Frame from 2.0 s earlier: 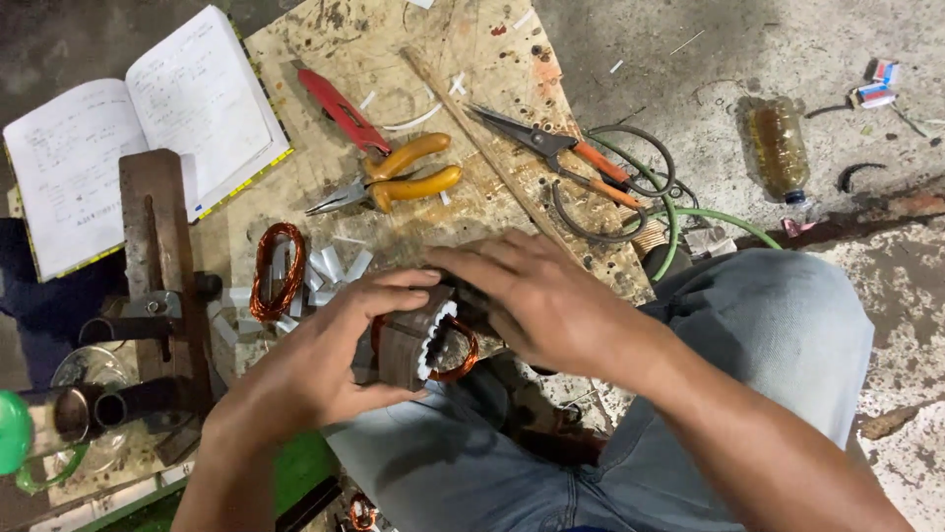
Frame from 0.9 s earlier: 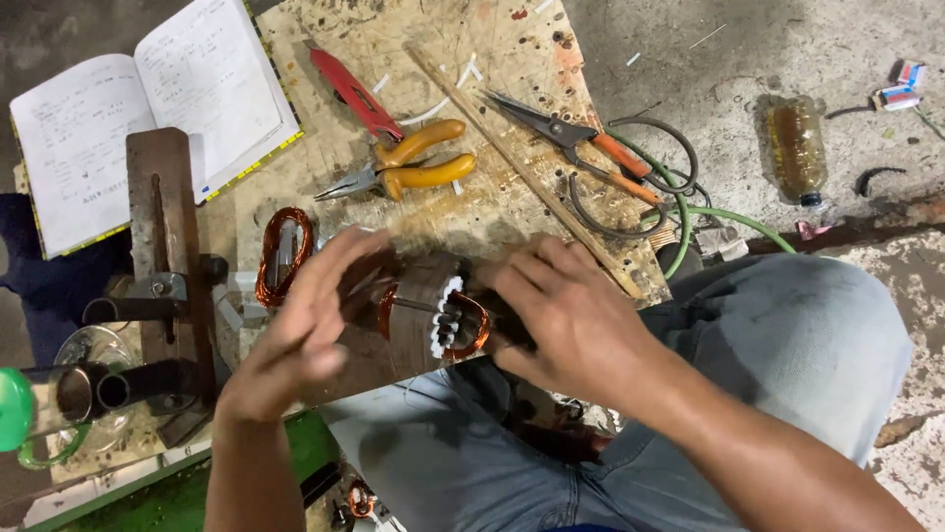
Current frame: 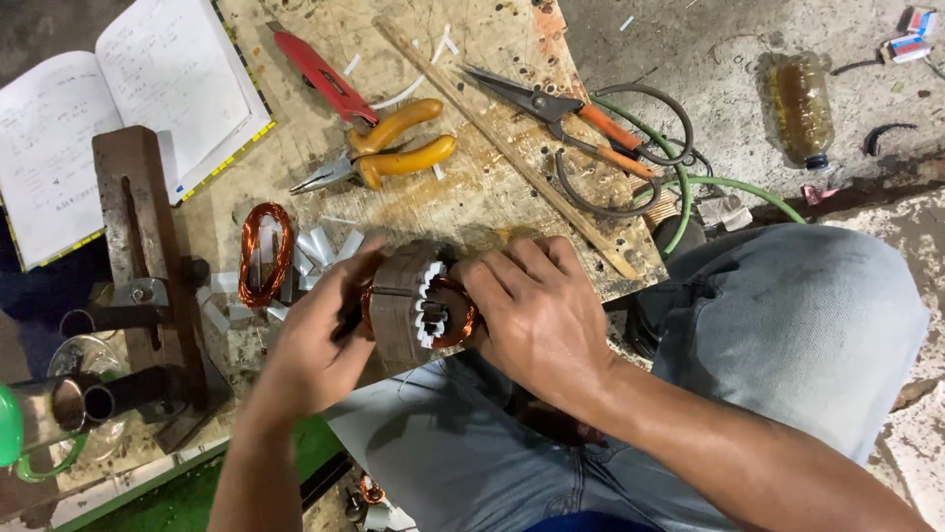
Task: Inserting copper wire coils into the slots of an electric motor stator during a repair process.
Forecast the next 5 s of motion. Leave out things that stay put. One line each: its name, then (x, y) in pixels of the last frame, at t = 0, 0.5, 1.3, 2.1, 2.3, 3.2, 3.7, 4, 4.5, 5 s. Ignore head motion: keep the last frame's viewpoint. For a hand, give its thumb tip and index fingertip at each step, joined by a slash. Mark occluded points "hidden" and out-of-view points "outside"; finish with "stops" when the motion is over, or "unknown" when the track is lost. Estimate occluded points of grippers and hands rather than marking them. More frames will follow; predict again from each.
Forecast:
left hand: (376, 328)/(372, 247) (434, 371)/(375, 270) (437, 378)/(384, 271) (419, 385)/(400, 245) (417, 381)/(412, 251) (360, 367)/(396, 222) (388, 305)/(393, 260) (406, 300)/(397, 263) (399, 362)/(396, 261) (399, 365)/(402, 271)
right hand: (505, 293)/(478, 278) (492, 292)/(469, 278) (485, 311)/(468, 279) (499, 288)/(469, 255) (522, 245)/(410, 223) (492, 279)/(445, 220) (471, 330)/(482, 293) (475, 310)/(481, 291) (495, 303)/(480, 292) (494, 305)/(474, 291)

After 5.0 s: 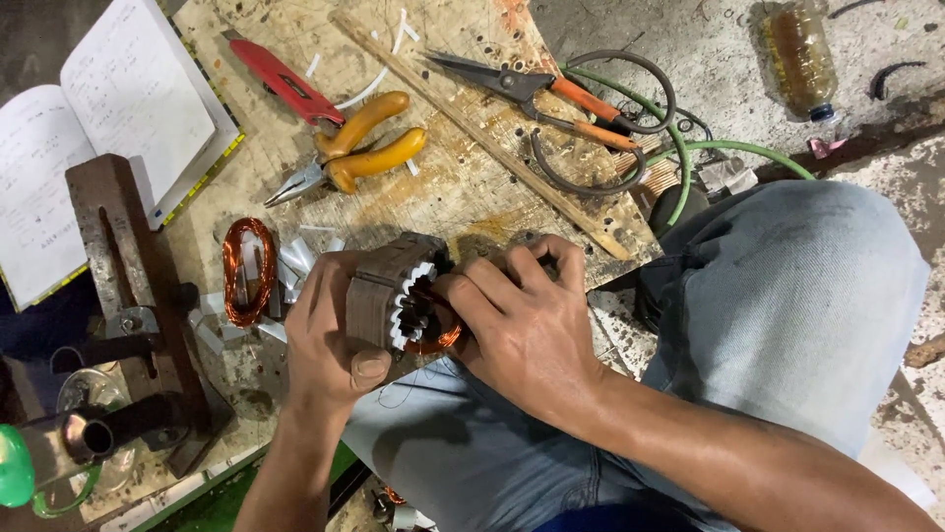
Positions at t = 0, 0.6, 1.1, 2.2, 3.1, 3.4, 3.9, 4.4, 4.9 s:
copper wire coil: (439, 328) (439, 331) (439, 332) (435, 330) (431, 340) (427, 344) (429, 342) (425, 342) (433, 340)
long wooden stick: (478, 134) (478, 134) (478, 134) (722, 251) (589, 378) (566, 388) (562, 395) (568, 402) (556, 405)
left hand: (377, 374)/(381, 274) (378, 374)/(384, 275) (382, 371)/(388, 273) (388, 370)/(381, 268) (382, 372)/(389, 266) (386, 373)/(389, 268) (378, 376)/(380, 261) (391, 369)/(363, 248) (391, 368)/(379, 263)
right hand: (479, 300)/(455, 288) (456, 291)/(454, 288) (473, 320)/(453, 296) (671, 269)/(669, 269) (494, 351)/(475, 311) (484, 368)/(466, 318) (546, 366)/(495, 365) (479, 373)/(462, 335) (512, 397)/(490, 344)

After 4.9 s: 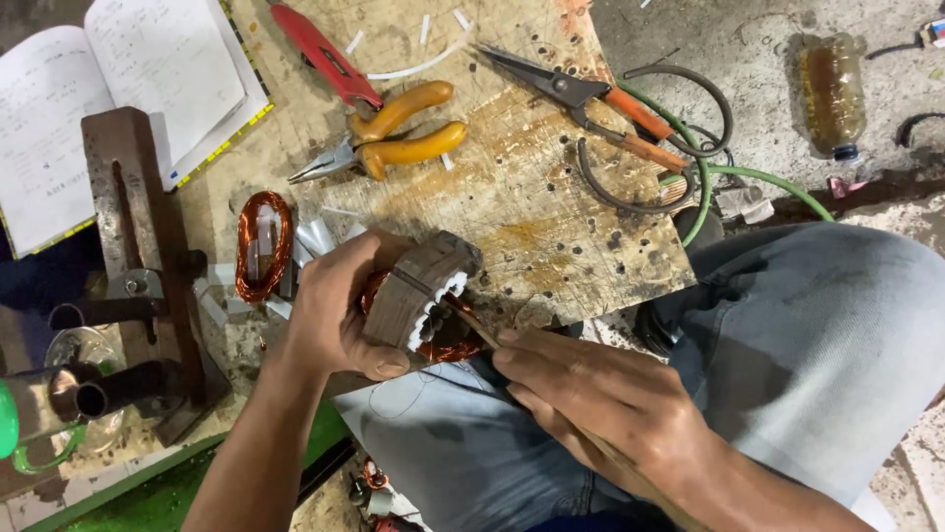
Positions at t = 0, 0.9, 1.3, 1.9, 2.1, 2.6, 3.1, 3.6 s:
left hand: (406, 363)/(401, 252) (399, 367)/(408, 258) (399, 365)/(403, 265) (403, 362)/(397, 266) (421, 359)/(402, 256) (410, 362)/(399, 263) (410, 357)/(398, 272) (400, 363)/(404, 267)
right hand: (532, 409)/(516, 352) (510, 391)/(492, 348) (484, 378)/(473, 330) (529, 407)/(513, 351) (524, 411)/(513, 357) (480, 382)/(471, 344) (529, 403)/(504, 357) (499, 384)/(487, 341)

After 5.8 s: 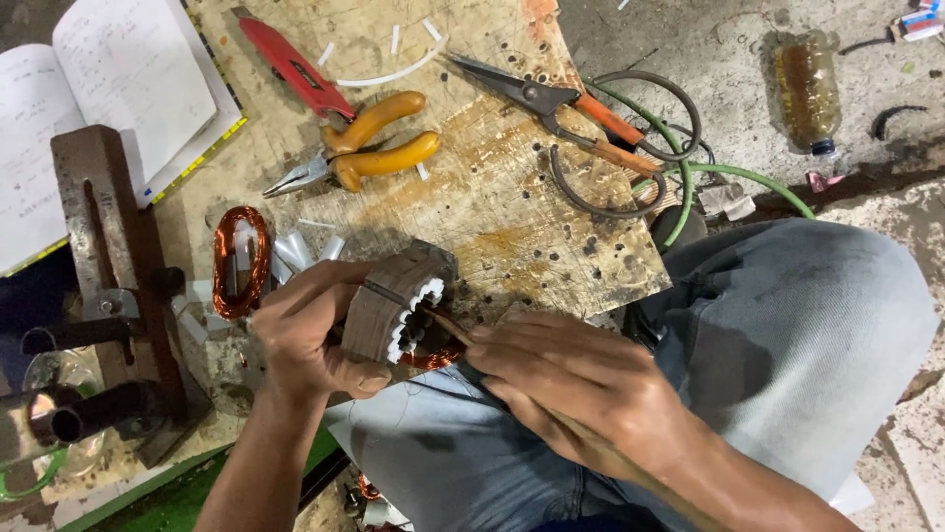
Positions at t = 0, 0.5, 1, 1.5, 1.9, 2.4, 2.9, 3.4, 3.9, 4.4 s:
long wooden stick: (570, 424) (566, 427) (472, 118) (450, 113) stops
left hand: (386, 365)/(373, 292) (395, 363)/(382, 285) (387, 379)/(380, 281) (336, 347)/(379, 303) (385, 308)/(380, 275) (378, 302)/(381, 269) (389, 301)/(359, 252) (374, 293)/(344, 294) (376, 294)/(346, 302) (377, 291)/(355, 299)
right hand: (492, 392)/(478, 356) (485, 396)/(465, 352) (530, 205)/(550, 176) (459, 360)/(444, 334) (472, 345)/(444, 332) (458, 439)/(453, 396) (417, 461)/(384, 440) (482, 391)/(474, 339) (478, 366)/(443, 306) (484, 364)/(439, 314)

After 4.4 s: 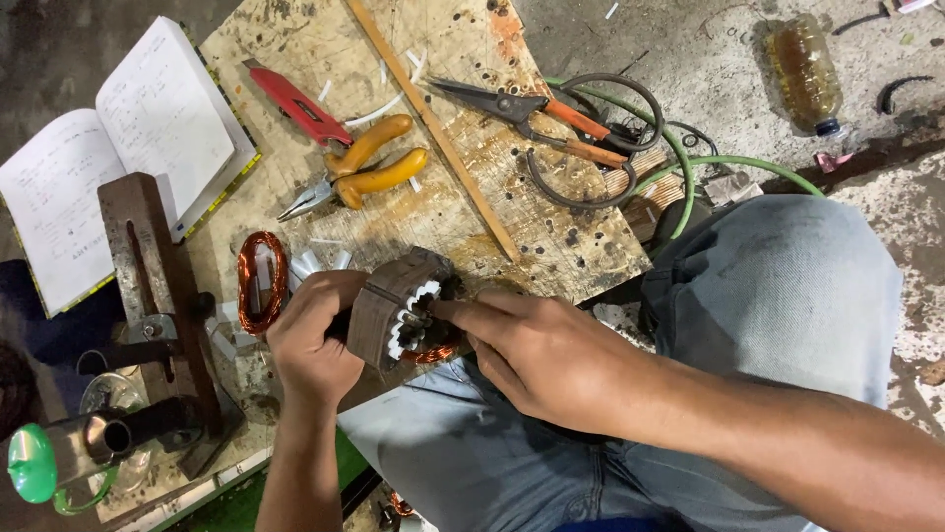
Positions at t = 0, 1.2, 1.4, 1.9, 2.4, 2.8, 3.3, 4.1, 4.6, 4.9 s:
small white insulation strip: hidden hidden hidden (317, 276) (331, 272) (338, 254) (327, 248) (322, 242) (322, 279) (321, 289)
left hand: (379, 295)/(361, 303) (384, 305)/(391, 272) (389, 308)/(388, 269) (338, 329)/(361, 272) (320, 309)/(311, 291) (329, 283)/(318, 266) (316, 279)/(316, 251) (302, 290)/(280, 241) (280, 309)/(245, 301) (256, 320)/(248, 322)
right hand: (475, 349)/(431, 307) (454, 356)/(433, 314) (448, 357)/(431, 317) (460, 361)/(442, 327) (385, 261)/(373, 228) (345, 244)/(318, 235) (325, 251)/(291, 236) (325, 260)/(301, 249) (333, 287)/(317, 275) (325, 293)/(307, 285)

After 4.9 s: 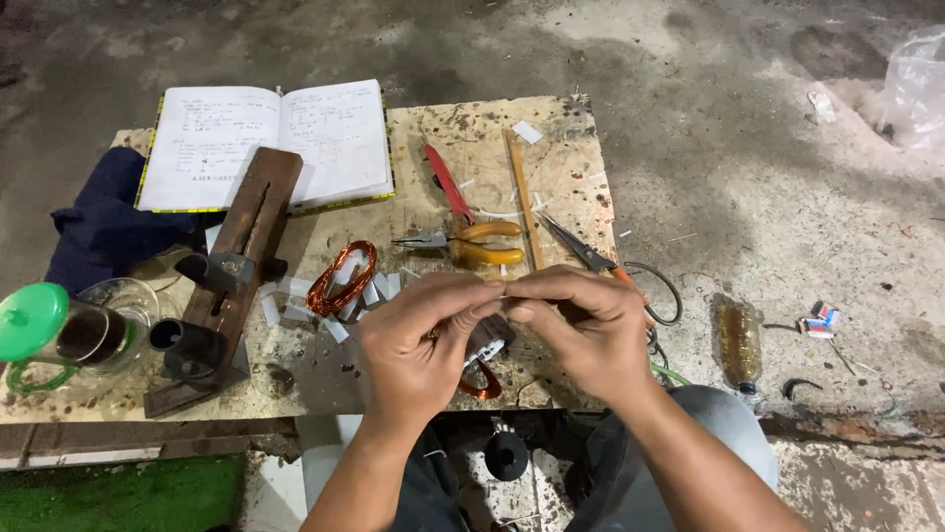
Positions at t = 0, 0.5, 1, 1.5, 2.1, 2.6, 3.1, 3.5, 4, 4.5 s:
small white insulation strip: (502, 299) (503, 306) (504, 336) (492, 368) hidden hidden hidden hidden hidden hidden
left hand: (482, 294)/(499, 291) (501, 304)/(500, 292) (499, 333)/(497, 312) (503, 390)/(442, 287) (488, 396)/(447, 287) (488, 396)/(445, 283) (482, 396)/(443, 284) (484, 398)/(446, 287) stops
right hand: (508, 302)/(503, 291) (509, 313)/(508, 294) (510, 345)/(511, 327) (507, 379)/(506, 362) (501, 378)/(500, 380) (514, 393)/(488, 383) (514, 387)/(495, 374) (509, 395)/(492, 369) (517, 377)/(493, 368) (513, 372)/(499, 368)

